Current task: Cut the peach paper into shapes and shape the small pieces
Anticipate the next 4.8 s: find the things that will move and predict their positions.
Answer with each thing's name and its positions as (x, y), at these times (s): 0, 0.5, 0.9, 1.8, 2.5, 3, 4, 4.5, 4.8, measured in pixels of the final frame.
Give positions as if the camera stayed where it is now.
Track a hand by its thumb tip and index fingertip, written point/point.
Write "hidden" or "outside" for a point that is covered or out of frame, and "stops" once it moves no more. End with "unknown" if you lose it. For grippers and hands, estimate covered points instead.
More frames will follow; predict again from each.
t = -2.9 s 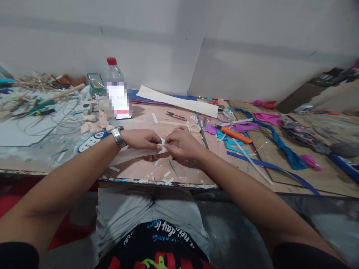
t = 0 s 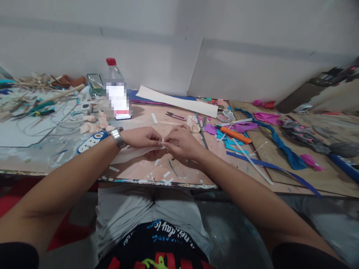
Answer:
peach crepe paper strip: (159, 147) (156, 147) (157, 145) (158, 144) (165, 144) stops
left hand: (166, 146)/(158, 153) (156, 151)/(158, 151) (152, 150)/(154, 150) (166, 141)/(159, 146) (165, 139)/(162, 142) (165, 138)/(165, 140) (167, 142)/(162, 150) (166, 141)/(162, 147) (166, 141)/(160, 145)
right hand: (164, 144)/(165, 145) (164, 142)/(161, 143) (165, 142)/(162, 144) (165, 140)/(163, 141) (168, 139)/(165, 139) (168, 138)/(167, 139) (165, 139)/(165, 140) stops

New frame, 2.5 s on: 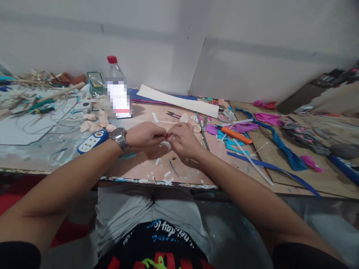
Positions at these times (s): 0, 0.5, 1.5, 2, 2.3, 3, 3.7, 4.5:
left hand: (166, 139)/(163, 141) (166, 137)/(165, 140) (168, 141)/(162, 149) (167, 140)/(163, 147) (167, 140)/(161, 145) (167, 137)/(163, 141) (167, 137)/(162, 142) (168, 139)/(163, 147)

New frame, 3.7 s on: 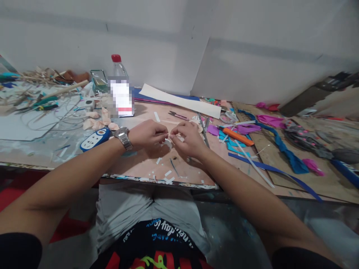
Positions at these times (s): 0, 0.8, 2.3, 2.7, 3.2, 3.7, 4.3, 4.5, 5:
left hand: (168, 136)/(163, 141) (170, 139)/(164, 146) (171, 139)/(166, 147) (172, 135)/(166, 145) (169, 135)/(164, 143) (163, 133)/(163, 138) (171, 135)/(165, 141) (171, 137)/(164, 144) (171, 140)/(167, 147)

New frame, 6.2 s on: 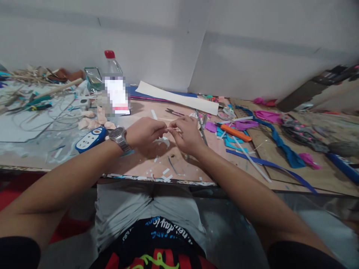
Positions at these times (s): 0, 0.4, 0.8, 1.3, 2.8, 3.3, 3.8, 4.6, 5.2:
left hand: (168, 131)/(161, 137) (169, 133)/(163, 140) (170, 136)/(163, 143) (170, 137)/(165, 147) (166, 136)/(161, 142) (170, 136)/(165, 145) (169, 136)/(166, 145) (168, 135)/(162, 141) (169, 132)/(163, 138)

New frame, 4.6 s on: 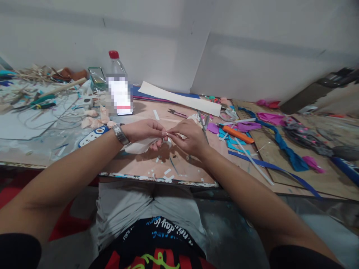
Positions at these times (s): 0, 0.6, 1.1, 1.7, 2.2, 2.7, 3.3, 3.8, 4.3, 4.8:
peach crepe paper strip: (166, 138) (169, 138) (170, 136) (168, 137) (166, 137) (168, 140) (168, 138) (169, 134) (169, 130) (170, 135)
left hand: (170, 135)/(164, 141) (171, 133)/(165, 138) (172, 131)/(167, 137) (173, 136)/(167, 144) (168, 134)/(167, 141) (173, 133)/(166, 142) (170, 130)/(166, 134) (164, 131)/(164, 136) (157, 127)/(159, 134) (168, 137)/(164, 142)
right hand: (168, 134)/(167, 134) (171, 130)/(171, 133) (172, 129)/(173, 131) (169, 134)/(169, 134) (170, 134)/(167, 135) (169, 133)/(169, 134) (171, 129)/(171, 131) (175, 128)/(174, 130) (176, 126)/(176, 130) (171, 132)/(171, 134)

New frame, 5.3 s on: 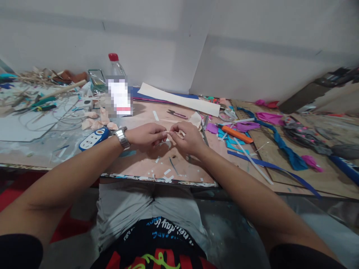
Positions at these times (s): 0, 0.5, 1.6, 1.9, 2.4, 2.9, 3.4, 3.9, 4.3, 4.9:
peach crepe paper strip: (169, 137) (168, 137) (171, 133) (171, 134) (170, 135) (169, 135) (163, 134) (208, 129) (208, 131) (212, 139)
left hand: (170, 135)/(162, 143) (170, 136)/(163, 143) (170, 129)/(166, 133) (169, 130)/(166, 134) (170, 132)/(166, 137) (173, 133)/(166, 141) (171, 129)/(167, 140) (172, 132)/(168, 137) (169, 129)/(170, 131) (170, 131)/(168, 135)

